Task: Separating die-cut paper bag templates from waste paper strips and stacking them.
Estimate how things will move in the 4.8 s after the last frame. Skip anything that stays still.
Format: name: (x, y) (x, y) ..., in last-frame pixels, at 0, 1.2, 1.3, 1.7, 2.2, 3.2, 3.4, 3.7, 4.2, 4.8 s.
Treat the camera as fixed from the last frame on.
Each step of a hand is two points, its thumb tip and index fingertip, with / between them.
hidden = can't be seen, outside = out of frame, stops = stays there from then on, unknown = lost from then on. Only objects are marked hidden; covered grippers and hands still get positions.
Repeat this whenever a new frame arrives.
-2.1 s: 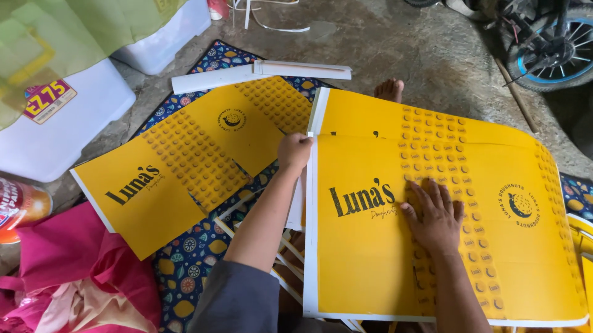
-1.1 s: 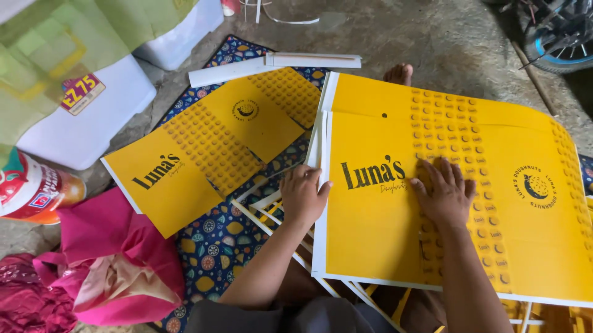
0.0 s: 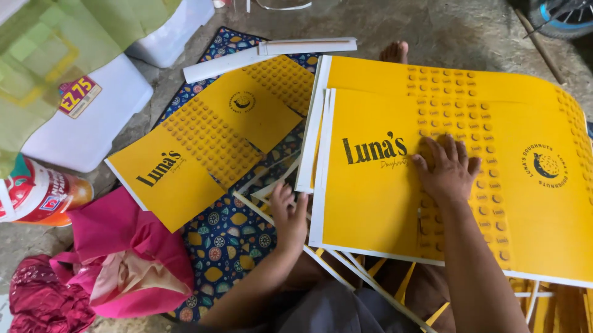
yellow Luna's paper bag template: (468, 183) (472, 180) (475, 176) (474, 174) (479, 181) (450, 182) (460, 185) (457, 184) (447, 182) (418, 173)
white paper waste strip: (440, 263) (458, 266) (459, 262) (460, 260) (468, 266) (435, 271) (437, 272) (436, 274) (421, 272) (396, 292)
left hand: (306, 191)/(280, 183) (376, 176)/(375, 150) (379, 170)/(379, 147) (382, 169)/(380, 145) (374, 174)/(377, 149) (337, 160)/(350, 141) (427, 179)/(430, 151) (472, 185)/(465, 154) (462, 185)/(458, 150) (427, 169)/(427, 138)
right hand: (416, 156)/(428, 139) (330, 249)/(319, 255) (328, 245)/(318, 252) (329, 248)/(321, 253) (416, 254)/(402, 262) (459, 272)/(449, 284) (449, 268)/(437, 281) (447, 271)/(436, 286) (467, 292)/(432, 291) (463, 318)/(451, 320)

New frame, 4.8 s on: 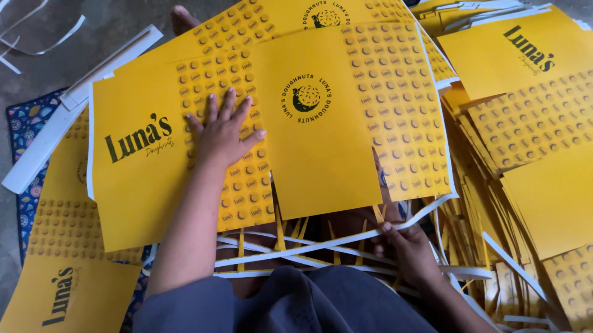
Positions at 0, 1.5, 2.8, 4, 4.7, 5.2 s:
yellow Luna's paper bag template: (264, 134) (237, 132) (240, 127) (241, 127) (242, 126) (516, 110)
white paper waste strip: (324, 245) (367, 259) (392, 250) (425, 204) (375, 234) (375, 234)
left hand: (264, 128)/(248, 95) (270, 123)/(252, 90) (272, 122)/(255, 93) (272, 126)/(256, 96) (293, 116)/(267, 89) (313, 153)/(309, 129)
right hand: (384, 225)/(378, 232) (390, 229)/(384, 229) (400, 188)/(399, 199) (431, 124)/(427, 133) (406, 177)/(409, 167) outside

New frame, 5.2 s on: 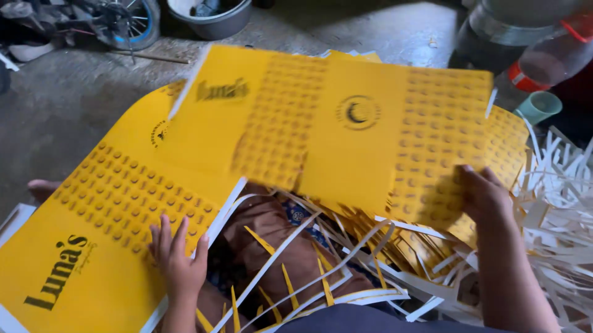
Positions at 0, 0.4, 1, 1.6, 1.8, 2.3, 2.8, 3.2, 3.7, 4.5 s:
yellow Luna's paper bag template: (324, 130) (409, 131) (378, 131) (378, 131) (378, 131) (378, 131) (378, 131) (378, 131) hidden hidden
yellow Luna's paper bag template: (125, 190) (125, 190) (125, 190) (120, 206) (116, 212) (93, 218) (53, 290) (112, 299) (142, 252) (138, 246)
white paper waste strip: (218, 222) (218, 222) (218, 222) (218, 222) (221, 225) (225, 211) (202, 288) (245, 292) (250, 297) (253, 270)
left hand: (202, 238)/(187, 221) (211, 247)/(197, 226) (206, 241)/(200, 222) (198, 253)/(194, 226) (183, 256)/(196, 223) (187, 235)/(193, 216) (203, 272)/(197, 262) outside/(66, 321) (17, 322)/outside outside
right hand: (464, 165)/(474, 179) (496, 201)/(504, 203) (468, 195)/(503, 186) (387, 186)/(398, 167) (378, 190)/(385, 171) (346, 186)/(343, 173) (292, 179)/(288, 171) (223, 210)/(210, 194) (170, 247)/(157, 224) (160, 239)/(146, 216)

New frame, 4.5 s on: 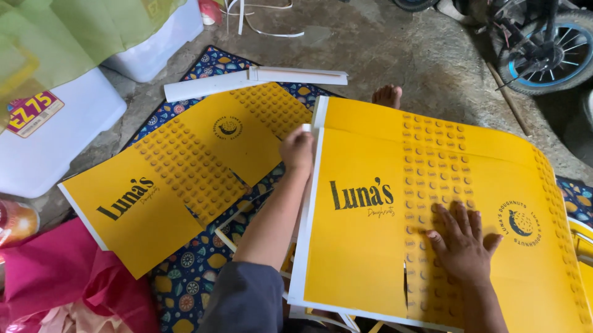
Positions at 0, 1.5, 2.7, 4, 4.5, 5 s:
yellow Luna's paper bag template: (449, 231) (456, 244) (461, 253) (456, 250) (450, 246) (451, 244)
white paper waste strip: (417, 324) (439, 332) outside outside (429, 331) (433, 328)
left hand: (309, 136)/(304, 126) (322, 214)/(311, 192) (313, 230)/(315, 236) (293, 259)/(291, 274) (302, 294)/(301, 297) (306, 291)/(305, 290)
right hand: (430, 230)/(440, 205) (434, 242)/(444, 217) (437, 247)/(444, 222) (436, 242)/(443, 218) (435, 239)/(443, 216) (436, 233)/(442, 211)

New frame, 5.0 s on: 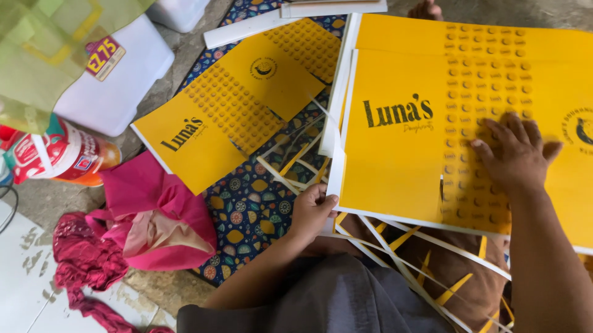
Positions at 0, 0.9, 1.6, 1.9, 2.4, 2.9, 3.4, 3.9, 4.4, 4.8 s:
yellow Luna's paper bag template: (491, 148) (511, 128) (510, 119) (513, 120) (514, 118) (509, 118) (511, 119) (510, 117) (484, 119) (499, 120)
white paper waste strip: (463, 230) (504, 218) (504, 207) (505, 206) (505, 205) (499, 205) (499, 208) (498, 207) (481, 206) (504, 204)
left hand: (336, 196)/(335, 196) (418, 140)/(416, 109) (428, 137)/(419, 109) (431, 135)/(419, 107) (429, 134)/(419, 106) (427, 135)/(417, 107) (427, 136)/(418, 108) (427, 136)/(418, 107) (403, 143)/(387, 113) (414, 142)/(400, 110)
right hand: (475, 141)/(486, 122) (458, 209)/(442, 221) (377, 209)/(364, 224) (376, 210)/(370, 220) (374, 209)/(370, 218) (410, 205)/(404, 217) (408, 214)/(402, 219) (380, 213)/(381, 219) (365, 228)/(360, 227) (375, 224)/(371, 224)

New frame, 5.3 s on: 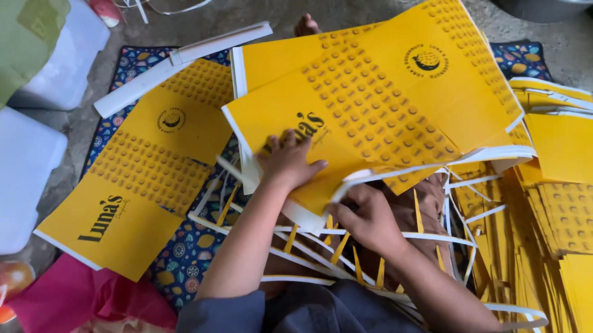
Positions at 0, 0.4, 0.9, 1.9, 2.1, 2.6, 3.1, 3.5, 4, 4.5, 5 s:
yellow Luna's paper bag template: (385, 116) (378, 116) (378, 125) (399, 126) (394, 139) (384, 141) (396, 152) (393, 119) (338, 69) stops
white paper waste strip: (412, 169) (399, 179) (413, 194) (422, 210) (420, 220) (403, 221) (415, 233) (434, 189) (406, 110) stops
left hand: (328, 163)/(310, 136) (306, 176)/(294, 152) (322, 180)/(302, 150) (336, 224)/(324, 176) (322, 230)/(317, 179) (307, 223)/(307, 176) (318, 223)/(317, 181) (329, 209)/(321, 167) (362, 167)/(355, 141) (369, 168)/(358, 136) (370, 169)/(359, 137)
right hand: (326, 205)/(329, 206) (296, 225)/(304, 235) (324, 255)/(319, 254) (393, 221)/(431, 187) (405, 228)/(420, 212) (470, 200)/(455, 207) (483, 216)/(499, 208) (487, 153)/(523, 129) (362, 211)/(356, 213) (352, 214)/(347, 226) (360, 203)/(356, 212)

